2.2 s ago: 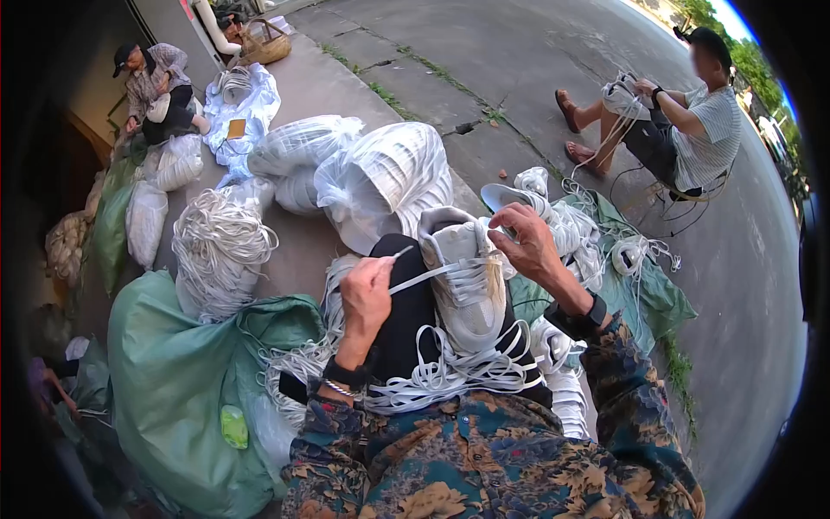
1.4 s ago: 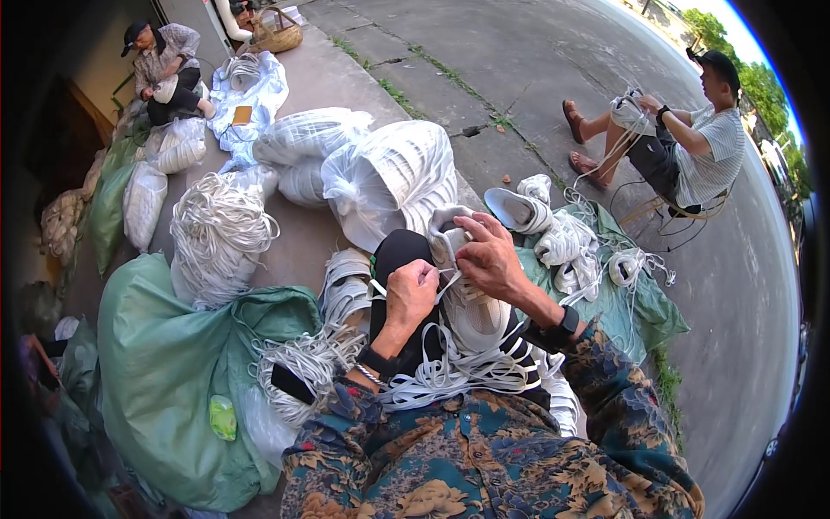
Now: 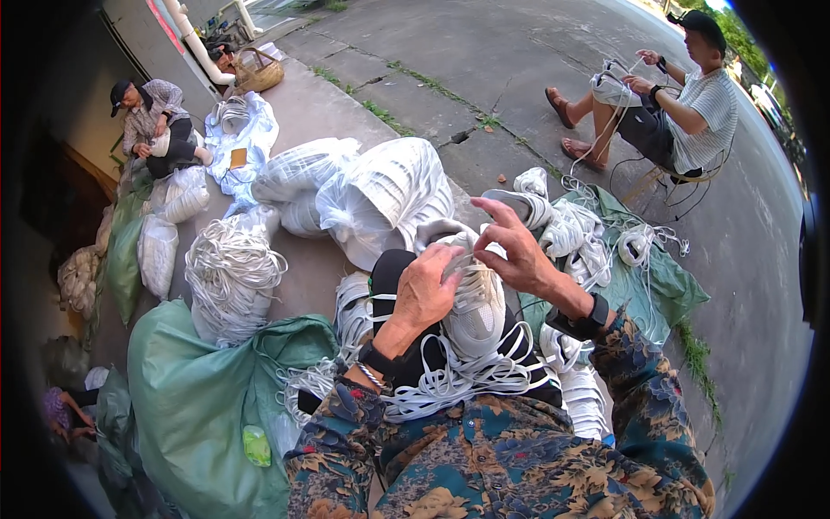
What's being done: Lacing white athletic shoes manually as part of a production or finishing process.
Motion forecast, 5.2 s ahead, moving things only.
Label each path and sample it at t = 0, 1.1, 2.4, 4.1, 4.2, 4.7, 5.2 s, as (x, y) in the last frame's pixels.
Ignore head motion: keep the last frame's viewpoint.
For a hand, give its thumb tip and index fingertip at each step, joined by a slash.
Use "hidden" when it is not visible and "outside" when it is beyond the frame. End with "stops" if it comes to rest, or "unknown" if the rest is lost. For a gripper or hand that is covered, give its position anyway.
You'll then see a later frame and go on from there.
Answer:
left hand: (456, 271)/(457, 252) (464, 261)/(460, 256) (269, 298)/(276, 298) (428, 269)/(425, 273) (432, 269)/(430, 273) (426, 274)/(436, 254) (425, 269)/(428, 257)
right hand: (481, 256)/(484, 249) (488, 263)/(479, 255) (588, 150)/(579, 149) (549, 255)/(546, 259) (515, 261)/(509, 256) (489, 256)/(486, 244) (489, 255)/(486, 243)

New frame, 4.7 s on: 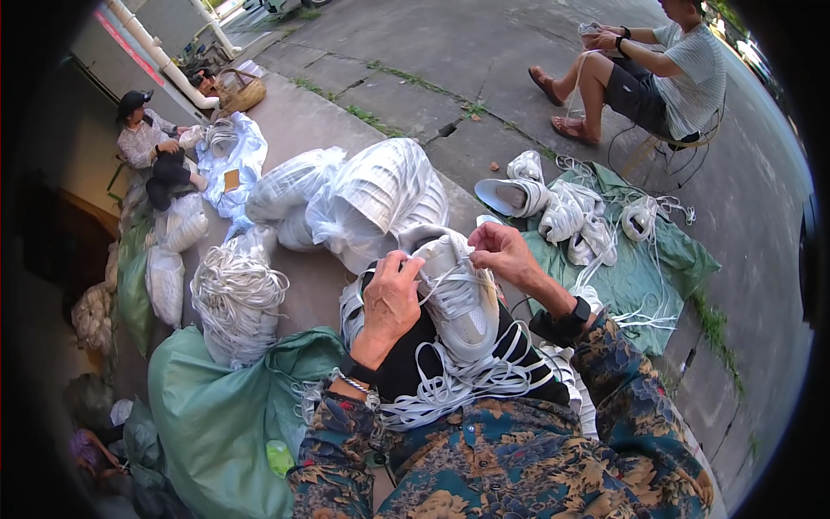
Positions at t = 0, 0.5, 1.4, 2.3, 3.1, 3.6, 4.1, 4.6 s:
white shoelace: (453, 278) (448, 278) (436, 284) (430, 264) (443, 268) (453, 266) (445, 272) (453, 288)
left hand: (413, 284)/(420, 263) (411, 279)/(413, 267) (493, 303)/(488, 300) (360, 282)/(359, 285) (269, 334)/(274, 330) (417, 276)/(418, 274) (416, 281)/(417, 284) (417, 273)/(413, 270)
right hand: (476, 257)/(472, 245) (475, 257)/(472, 244) (478, 251)/(464, 246) (412, 323)/(416, 316) (560, 152)/(544, 158) (593, 158)/(583, 162) (451, 248)/(448, 244) (435, 269)/(428, 265)

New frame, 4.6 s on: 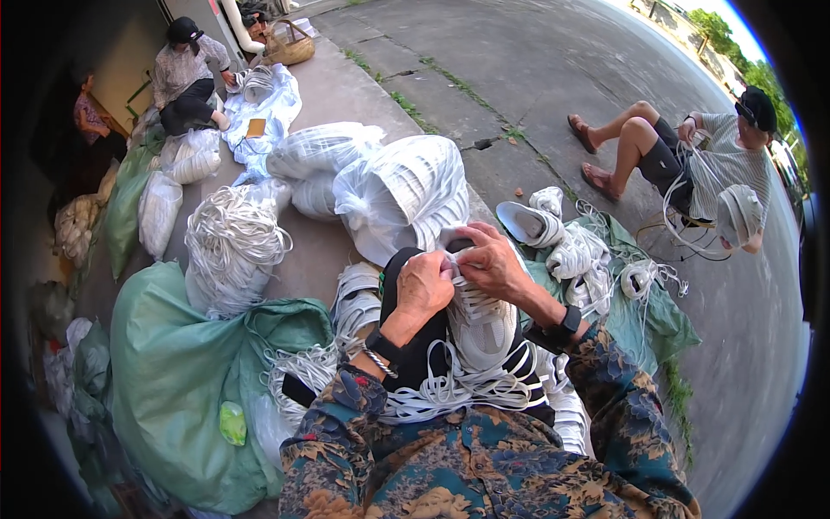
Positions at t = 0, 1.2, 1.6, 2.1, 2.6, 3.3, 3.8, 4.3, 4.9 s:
white shoelace: (477, 293) (490, 286) (486, 285) (483, 284) (486, 280) (475, 276) stops
left hand: (446, 269)/(443, 266) (477, 259)/(482, 258) (476, 255)/(480, 253) (475, 256)/(472, 251) (469, 265)/(466, 261) (448, 286)/(450, 295) (450, 280)/(449, 285) (450, 283)/(449, 290) (441, 296)/(441, 300)
right hand: (465, 271)/(459, 265) (516, 268)/(509, 274) (505, 267)/(500, 274) (494, 264)/(500, 265) (507, 254)/(505, 247) (500, 267)/(497, 278) (493, 272)/(497, 281) (503, 272)/(503, 276) (524, 263)/(518, 268)

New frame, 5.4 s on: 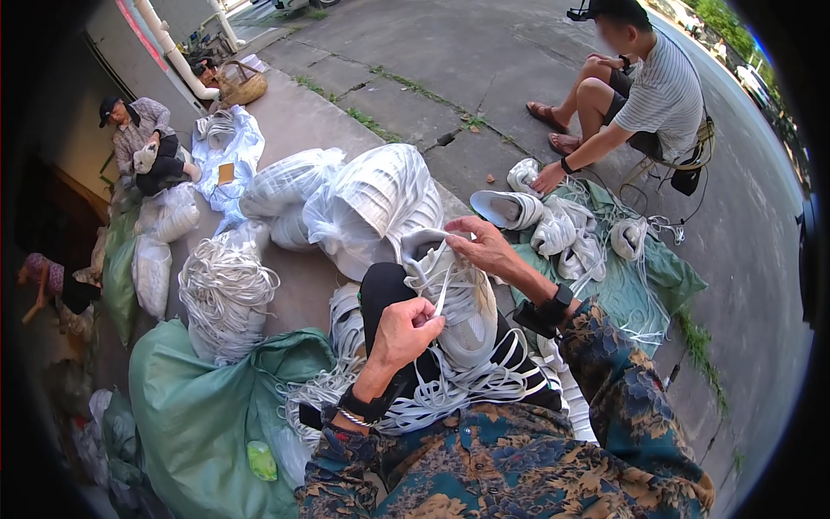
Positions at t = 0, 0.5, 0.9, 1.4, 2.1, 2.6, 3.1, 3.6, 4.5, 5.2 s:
white athletic shoe: (459, 296) (468, 287) (540, 247) (547, 252) (503, 338) hidden hidden hidden hidden hidden
white shoelace: (446, 280) (461, 268) (549, 225) (564, 234) hidden hidden hidden hidden hidden hidden
white athletic shoe: hidden hidden (481, 296) (442, 268) (453, 267) (480, 286) (483, 291) (477, 293) (460, 284) (462, 294)
white shoelace: hidden hidden hidden hidden hidden hidden hidden hidden (495, 380) (548, 362)
left hand: (436, 316)/(430, 316) (397, 298)/(396, 291) (438, 280)/(437, 278) (395, 247)/(380, 244) (404, 242)/(394, 237) (461, 256)/(423, 244) (476, 309)/(436, 289) (474, 368)/(474, 356) (478, 381)/(466, 377) (514, 393)/(516, 380)
right hand: (451, 238)/(448, 230) (468, 228)/(451, 217) (551, 216)/(540, 194) (549, 198)/(537, 180) (477, 226)/(465, 235) (487, 205)/(481, 196) (473, 244)/(463, 223) (464, 246)/(455, 227) (479, 331)/(469, 323) (584, 337)/(570, 357)

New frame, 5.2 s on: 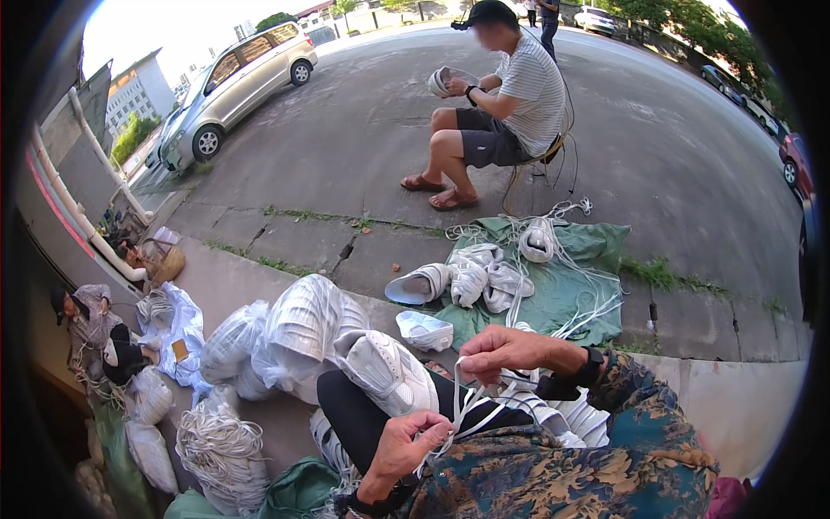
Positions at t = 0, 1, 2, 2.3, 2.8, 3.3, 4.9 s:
white shoelace: (458, 396) (376, 352) (416, 378) (404, 397) (393, 388) (395, 385) (380, 396)
left hand: (445, 432)/(447, 420) (247, 444)/(266, 453) (385, 411)/(395, 418) (401, 398)/(410, 407) (383, 392)/(392, 400) (387, 385)/(394, 396) (373, 388)/(373, 395)
right hand: (470, 364)/(474, 383) (547, 185)/(547, 196) (448, 346)/(448, 344) (413, 393)/(404, 386) (406, 382)/(406, 379) (404, 378)/(405, 374) (378, 397)/(378, 385)

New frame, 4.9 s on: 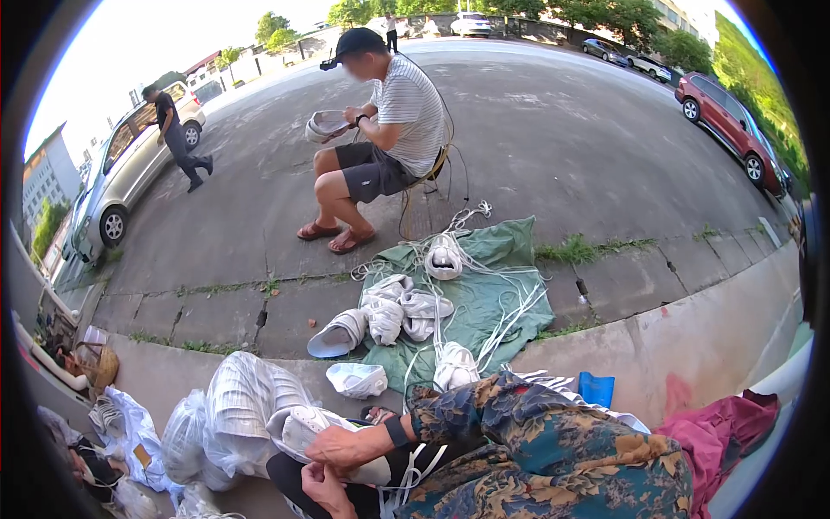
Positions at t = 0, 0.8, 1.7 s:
left hand: (322, 458)/(326, 465) outside outside
right hand: (330, 465)/(325, 455) (376, 410)/(372, 408) (364, 394)/(361, 389)

